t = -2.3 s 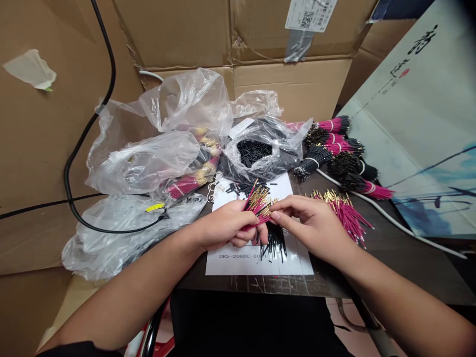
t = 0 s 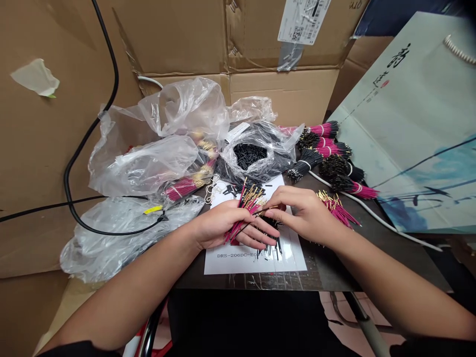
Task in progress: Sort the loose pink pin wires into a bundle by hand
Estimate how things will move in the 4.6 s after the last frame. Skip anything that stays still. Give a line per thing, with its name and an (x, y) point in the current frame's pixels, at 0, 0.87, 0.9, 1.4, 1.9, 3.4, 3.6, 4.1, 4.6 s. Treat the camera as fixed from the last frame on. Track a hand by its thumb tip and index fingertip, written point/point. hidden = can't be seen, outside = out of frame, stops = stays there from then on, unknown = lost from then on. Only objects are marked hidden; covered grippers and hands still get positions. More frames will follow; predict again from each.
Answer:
bunch of pink and black pin wires: (245, 208) (243, 205) (241, 202) (224, 182) (246, 200) (252, 225) (251, 217) (253, 215) (251, 219)
black pin wire: (251, 220) (255, 221) (258, 219) (262, 224) hidden hidden hidden hidden hidden
left hand: (259, 223)/(274, 223) (252, 223)/(272, 211) (250, 220)/(269, 206) (236, 199)/(247, 187) (244, 211)/(253, 212) (256, 247)/(241, 230) (253, 237)/(237, 224) (253, 228)/(241, 223) (258, 239)/(244, 225)
right hand: (268, 212)/(265, 213) (273, 205)/(275, 212) (278, 202)/(280, 209) (265, 212)/(262, 214) (284, 231)/(284, 229) (289, 210)/(284, 207) (287, 221)/(286, 218) (273, 215)/(268, 207) (265, 221)/(256, 210)

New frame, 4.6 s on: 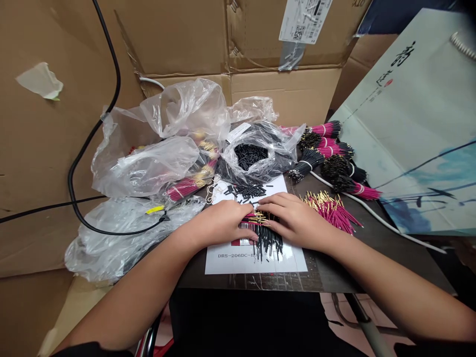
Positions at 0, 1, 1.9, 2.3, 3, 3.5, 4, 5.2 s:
bunch of pink and black pin wires: (251, 219) (247, 205) (251, 203) (250, 202) (248, 199) (249, 199) (253, 203) (248, 198)
few pink pin wires: hidden hidden (260, 216) (263, 212) (262, 210) (261, 214) (262, 216) (281, 214)
left hand: (259, 240)/(245, 225) (261, 220)/(246, 228) (264, 224)/(251, 237) (267, 215)/(253, 232) (263, 206)/(260, 213) (261, 204)/(259, 208) (264, 209)/(260, 213) (259, 202)/(255, 208)
right hand: (265, 222)/(256, 211) (274, 214)/(268, 200) (272, 211)/(269, 212) (274, 210)/(272, 211) (276, 209)/(273, 210) (273, 214)/(272, 213) (272, 214)/(269, 214) (298, 202)/(298, 205)

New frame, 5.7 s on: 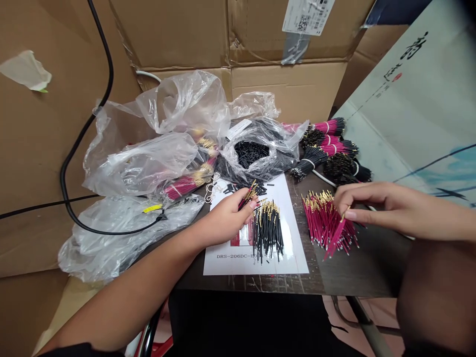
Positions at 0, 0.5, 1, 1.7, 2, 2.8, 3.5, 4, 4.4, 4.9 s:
bunch of pink and black pin wires: (248, 196) (249, 199) (252, 204) (252, 203) (256, 210) (259, 213) (260, 214) (261, 218) (262, 219) (257, 214)
pink pin wire: hidden hidden (264, 212) (273, 206) (308, 224) hidden hidden hidden hidden hidden
few pink pin wires: hidden hidden hidden hidden hidden hidden hidden hidden (266, 223) (313, 227)
left hand: (259, 202)/(255, 207) (264, 206)/(258, 212) (268, 210)/(261, 219) (267, 210)/(264, 214) (270, 217)/(275, 210) (273, 226)/(278, 200) (272, 226)/(279, 203) (274, 232)/(280, 208) (273, 232)/(281, 209) (270, 223)/(278, 206)

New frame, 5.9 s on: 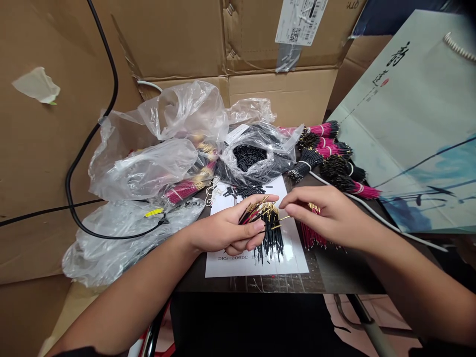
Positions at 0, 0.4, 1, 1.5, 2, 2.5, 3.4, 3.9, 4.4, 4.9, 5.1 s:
bunch of pink and black pin wires: (254, 213) (253, 214) (253, 213) (255, 213) (254, 217) (255, 216) (251, 224) stops
left hand: (267, 224)/(276, 199) (267, 225)/(275, 202) (268, 225)/(258, 232) (269, 223)/(254, 231) (273, 234)/(265, 229) (274, 234)/(273, 219) (256, 234)/(278, 214) (256, 232)/(272, 209) (255, 231)/(270, 213) stops
right hand: (286, 209)/(282, 214) (274, 206)/(270, 195) (270, 211)/(269, 215) (273, 213)/(272, 216) (266, 217)/(265, 219) (276, 211)/(274, 213) (309, 199)/(304, 194) (263, 210)/(261, 211) (264, 212)/(261, 216) (266, 219)/(266, 225) (265, 223)/(265, 226)

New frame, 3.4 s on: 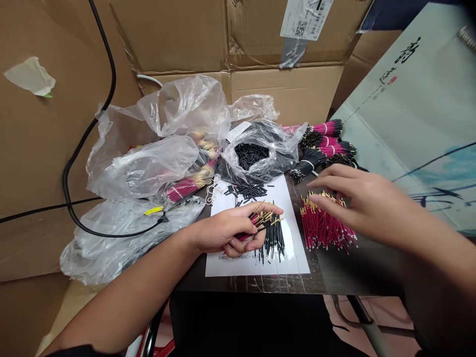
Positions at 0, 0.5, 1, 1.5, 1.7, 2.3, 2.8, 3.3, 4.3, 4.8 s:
few pink pin wires: hidden hidden hidden hidden hidden hidden hidden (252, 229) (265, 219) (322, 215)
left hand: (258, 234)/(281, 214) (259, 232)/(274, 208) (258, 231)/(272, 212) (257, 231)/(272, 217) (258, 231)/(270, 215) (257, 232)/(273, 208) (256, 231)/(272, 207) (258, 232)/(271, 209) (264, 219)/(276, 213) (266, 215)/(275, 213)
right hand: (313, 199)/(307, 193) (266, 210)/(264, 211) (267, 212)/(264, 216) (269, 220)/(269, 225) (268, 223)/(268, 226) (269, 224)/(268, 227) (265, 218)/(268, 221) (262, 223)/(265, 224) (284, 208)/(291, 217) (335, 196)/(352, 209)

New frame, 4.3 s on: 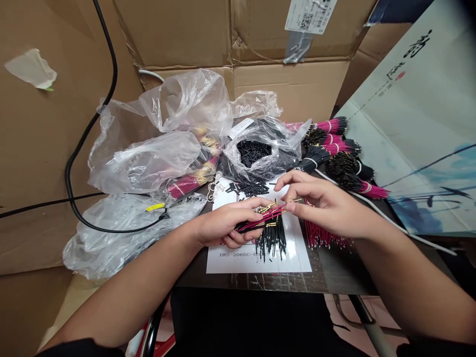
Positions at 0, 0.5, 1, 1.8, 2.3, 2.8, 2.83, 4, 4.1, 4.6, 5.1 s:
bunch of pink and black pin wires: (253, 221) (256, 217) (258, 217) (261, 216) (259, 217) (264, 218) (263, 218) (259, 213) (259, 214) (260, 214) (258, 210)
few pink pin wires: (266, 216) (325, 213) hidden hidden hidden hidden hidden hidden hidden hidden hidden
pink pin wire: hidden hidden hidden hidden (256, 231) (315, 211) (318, 210) hidden hidden hidden hidden
pink pin wire: hidden hidden hidden hidden hidden hidden hidden hidden hidden (265, 215) (308, 208)
left hand: (266, 216)/(278, 211) (268, 213)/(277, 210) (259, 225)/(277, 204) (272, 227)/(278, 192) (273, 225)/(276, 192) (271, 229)/(280, 193) (272, 230)/(280, 193) (272, 225)/(271, 188) (272, 227)/(271, 189) (269, 226)/(274, 189) (255, 213)/(264, 196)
right hand: (286, 206)/(293, 215) (339, 194)/(356, 208) (315, 203)/(318, 201) (277, 221)/(281, 225) (271, 217)/(273, 225) unknown

